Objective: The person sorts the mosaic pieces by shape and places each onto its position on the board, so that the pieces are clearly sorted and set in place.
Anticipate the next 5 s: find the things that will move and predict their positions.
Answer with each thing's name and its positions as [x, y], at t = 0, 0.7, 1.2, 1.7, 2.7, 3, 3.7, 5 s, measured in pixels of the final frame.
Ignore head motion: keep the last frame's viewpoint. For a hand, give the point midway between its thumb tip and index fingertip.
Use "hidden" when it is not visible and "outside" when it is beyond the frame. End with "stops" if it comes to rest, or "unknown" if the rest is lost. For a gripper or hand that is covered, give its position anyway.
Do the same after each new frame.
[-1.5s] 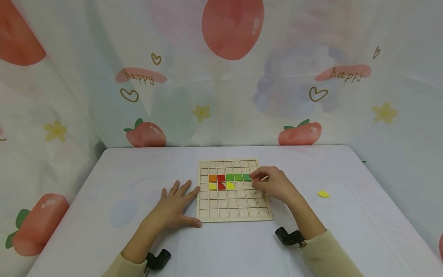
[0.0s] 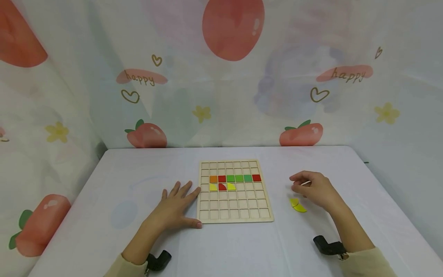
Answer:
yellow quarter-circle mosaic piece: [325, 195] [325, 195] [325, 195] [321, 195] [311, 192] [305, 189] [299, 185] [286, 182]
right hand: [298, 183] [315, 185] [326, 190] [324, 195] [316, 193] [310, 190] [302, 187] [290, 181]

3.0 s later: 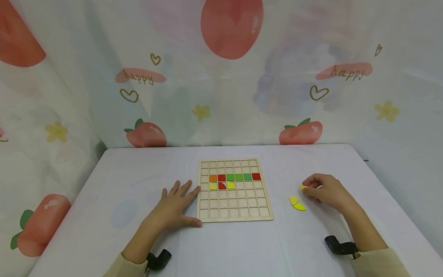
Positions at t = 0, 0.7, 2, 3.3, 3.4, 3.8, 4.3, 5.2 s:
yellow quarter-circle mosaic piece: [305, 188] [299, 184] [286, 181] [264, 179] [263, 179] [256, 179] [250, 178] [241, 181]
right hand: [310, 188] [302, 186] [290, 180] [271, 176] [270, 177] [264, 177] [257, 176] [249, 179]

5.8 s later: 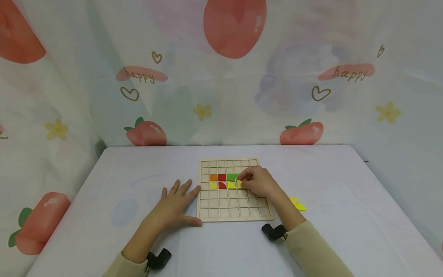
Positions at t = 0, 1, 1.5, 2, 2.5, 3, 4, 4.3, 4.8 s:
right hand: [248, 181] [246, 182] [248, 181] [261, 177] [277, 178] [291, 180] [297, 196] [296, 200] [296, 201]

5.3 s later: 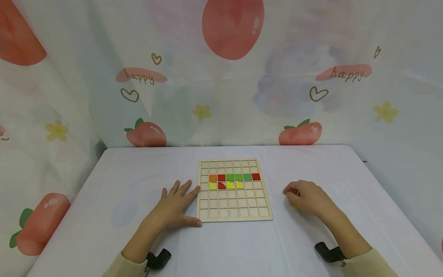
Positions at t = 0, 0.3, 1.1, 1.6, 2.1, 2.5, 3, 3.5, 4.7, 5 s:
yellow quarter-circle mosaic piece: [291, 197] [290, 196] [286, 192] [283, 187] [275, 184] [271, 182] [266, 180] [260, 179] [250, 178] [249, 181]
right hand: [294, 194] [294, 191] [291, 191] [288, 185] [282, 180] [279, 178] [273, 175] [267, 174] [257, 176] [256, 178]

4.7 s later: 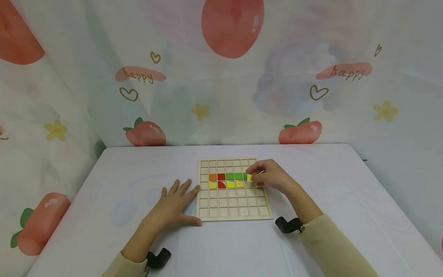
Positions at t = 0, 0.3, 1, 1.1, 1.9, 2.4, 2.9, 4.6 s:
right hand: [257, 175] [256, 177] [254, 180] [254, 180] [254, 181] [254, 182] [257, 177] [294, 189]

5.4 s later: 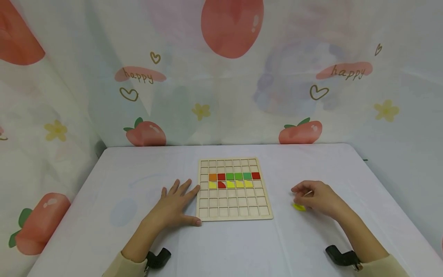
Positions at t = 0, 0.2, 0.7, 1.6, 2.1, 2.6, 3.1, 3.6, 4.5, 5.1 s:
yellow quarter-circle mosaic piece: [299, 207] [299, 207] [298, 206] [294, 195] [292, 193] [285, 191] [284, 195] [279, 188] [270, 185] [266, 183]
right hand: [300, 197] [302, 201] [303, 206] [299, 197] [295, 196] [289, 194] [287, 191] [283, 186] [275, 181] [272, 178]

